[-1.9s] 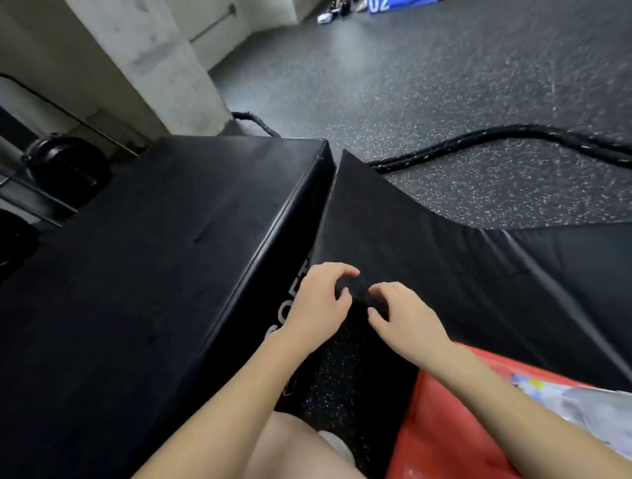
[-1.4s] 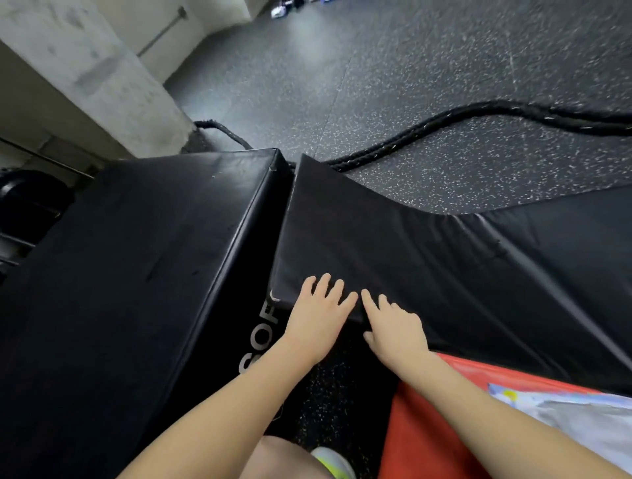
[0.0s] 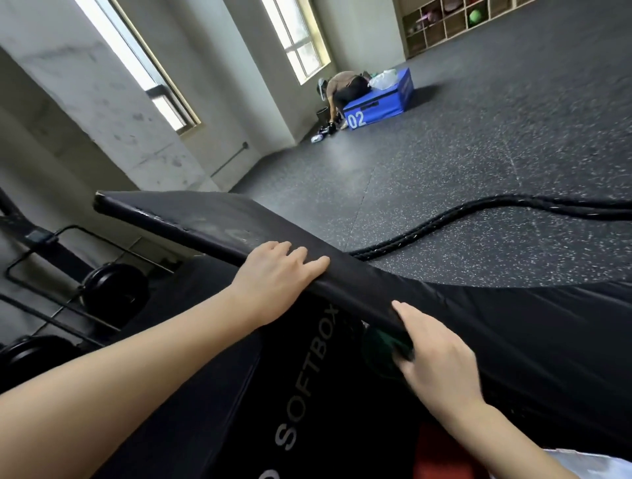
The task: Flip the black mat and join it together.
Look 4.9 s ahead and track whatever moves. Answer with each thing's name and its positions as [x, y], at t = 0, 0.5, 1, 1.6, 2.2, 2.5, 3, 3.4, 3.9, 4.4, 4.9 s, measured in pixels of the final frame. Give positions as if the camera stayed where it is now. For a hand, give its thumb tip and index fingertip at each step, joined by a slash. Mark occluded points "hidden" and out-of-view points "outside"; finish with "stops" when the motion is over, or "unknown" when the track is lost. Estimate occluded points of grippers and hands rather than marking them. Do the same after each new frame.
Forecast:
black padded mat: [395, 296] [309, 270] [300, 274] [99, 307] outside [70, 476] outside outside outside [216, 390] [216, 390]
left hand: [291, 274]/[323, 254] [207, 325]/[228, 266] [210, 335]/[242, 310] outside outside outside outside outside outside outside outside
right hand: [398, 364]/[398, 309] [405, 353]/[386, 307] [364, 381]/[350, 337] [254, 353]/[192, 325] outside [146, 412]/[104, 403] unknown

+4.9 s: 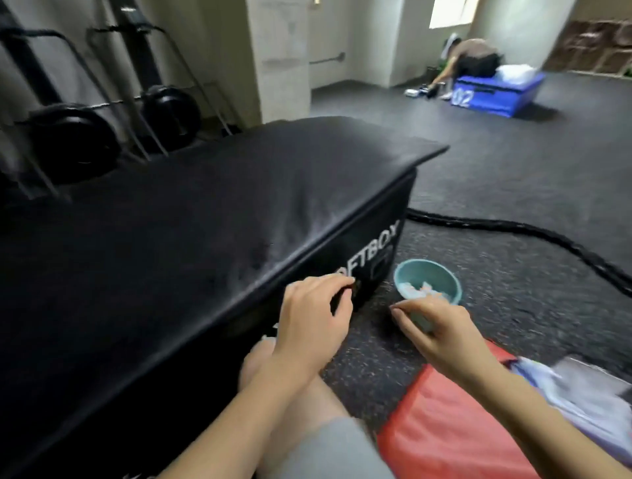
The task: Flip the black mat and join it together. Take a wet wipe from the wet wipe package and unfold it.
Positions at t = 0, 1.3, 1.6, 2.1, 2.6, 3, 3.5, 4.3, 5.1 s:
white wet wipe: hidden [612, 377] [609, 325] [539, 333] [527, 358] [544, 370] [555, 383] [524, 320] [199, 305]
wet wipe package with flip lid: [583, 405] [583, 405] [583, 405] [583, 405] [580, 404] [596, 402] [598, 411] outside hidden
left hand: [346, 291]/[352, 280] [609, 396]/[600, 363] outside/[608, 340] [545, 310]/[533, 324] [523, 328]/[505, 344] [543, 340]/[528, 356] [550, 350]/[545, 363] [526, 299]/[513, 296] [189, 327]/[210, 295]
right hand: [397, 314]/[393, 314] outside [630, 307]/outside [572, 323]/[575, 317] [590, 421]/[586, 416] [610, 393]/[621, 374] [573, 434]/[582, 419] [550, 313]/[520, 310] [167, 242]/[259, 257]

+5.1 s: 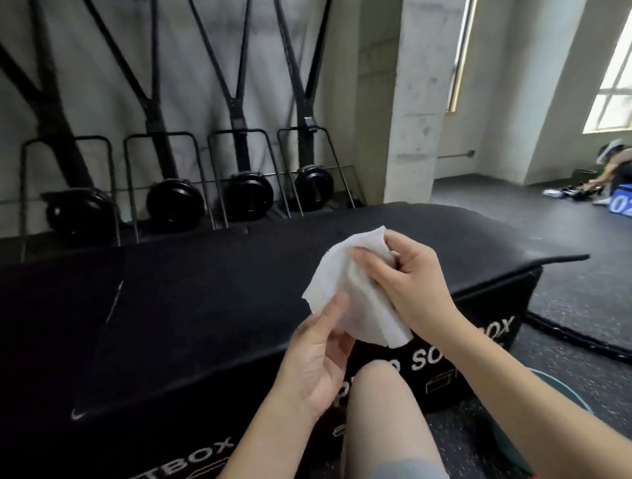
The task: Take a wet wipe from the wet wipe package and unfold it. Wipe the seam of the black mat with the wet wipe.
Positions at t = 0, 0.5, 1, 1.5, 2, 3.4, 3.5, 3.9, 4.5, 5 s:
white wet wipe: [355, 288] [204, 286] [151, 262] [123, 263] [159, 290] [107, 399] [97, 403] [93, 390] [87, 390] [96, 407]
left hand: [349, 297]/[357, 289] [169, 271]/[183, 260] [93, 288]/[110, 280] [54, 273]/[84, 259] [150, 274]/[158, 272] [115, 419]/[115, 397] [98, 424]/[100, 405] [82, 407]/[87, 389] [74, 400]/[80, 383] [79, 417]/[88, 408]
right hand: [354, 251]/[394, 271] [228, 248]/[219, 246] [206, 237]/[178, 244] [155, 230]/[144, 246] [170, 248]/[171, 245] [111, 397]/[106, 390] [97, 396]/[93, 400] [108, 397]/[103, 393] [111, 392]/[104, 386] [123, 411]/[111, 402]

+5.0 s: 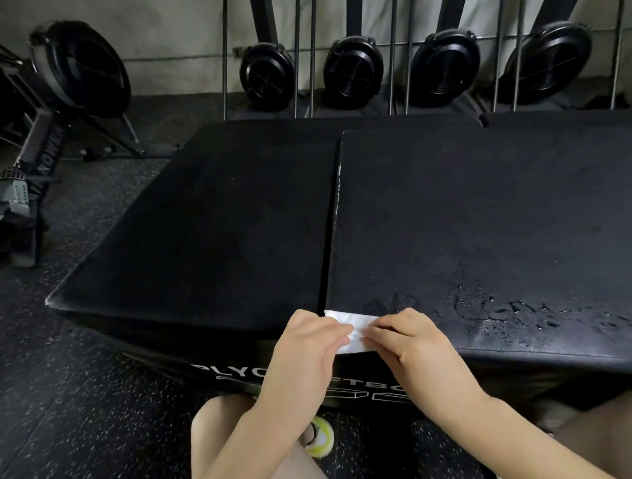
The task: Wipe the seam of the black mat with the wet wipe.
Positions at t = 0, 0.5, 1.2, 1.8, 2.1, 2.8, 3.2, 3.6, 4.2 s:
white wet wipe: [354, 331] [353, 307] [354, 329] [352, 285] [352, 290] [356, 265] [356, 240] [357, 239] [355, 235]
left hand: [340, 338]/[350, 333] [335, 322]/[359, 310] [333, 345]/[354, 337] [333, 299]/[354, 283] [331, 300]/[351, 287] [336, 275]/[358, 263] [335, 247]/[363, 233] [333, 248]/[357, 240] [332, 239]/[361, 235]
right hand: [376, 345]/[368, 332] [378, 322]/[367, 322] [366, 335]/[370, 343] [361, 286]/[367, 299] [368, 296]/[366, 298] [359, 263]/[367, 278] [356, 240]/[366, 251] [365, 244]/[367, 247] [359, 232]/[368, 246]

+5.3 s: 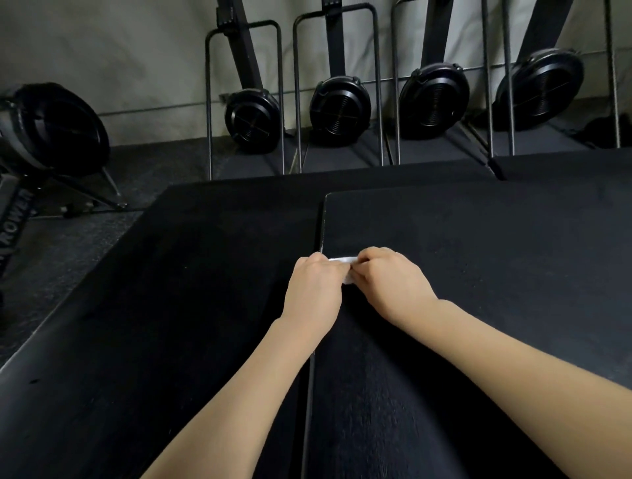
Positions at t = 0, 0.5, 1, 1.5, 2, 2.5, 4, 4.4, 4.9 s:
white wet wipe: [347, 269] [345, 293] [344, 232] [342, 250] [343, 201] [345, 198] [375, 218] [379, 218] [378, 225]
left hand: [325, 277]/[347, 276] [313, 303]/[348, 299] [326, 230]/[353, 220] [319, 254]/[345, 249] [328, 206]/[343, 203] [327, 201]/[346, 198] [360, 218]/[372, 219] [362, 221]/[372, 222] [368, 224]/[377, 224]
right hand: [347, 270]/[352, 273] [362, 307]/[365, 310] [348, 232]/[356, 235] [349, 247]/[355, 250] [347, 200]/[358, 200] [342, 197]/[368, 201] [379, 218]/[389, 223] [384, 217]/[400, 220] [379, 224]/[396, 225]

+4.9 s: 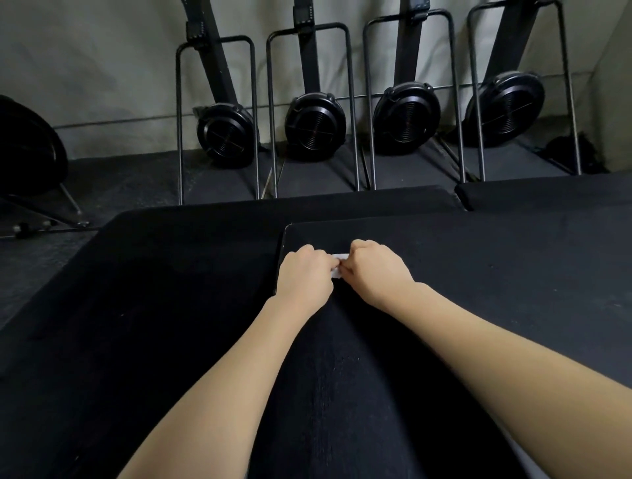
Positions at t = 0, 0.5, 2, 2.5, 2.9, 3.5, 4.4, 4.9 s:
white wet wipe: [338, 265] [340, 306] [348, 353] [352, 406] [354, 405] [361, 467] outside outside
left hand: [325, 266]/[337, 264] [320, 303]/[342, 296] [336, 348]/[348, 350] [343, 410]/[359, 402] [340, 409]/[353, 406] outside/[367, 449] outside outside
right hand: [339, 263]/[357, 265] [344, 298]/[353, 308] [350, 343]/[369, 373] [354, 400]/[372, 405] [355, 403]/[370, 404] [361, 462]/[374, 464] outside outside

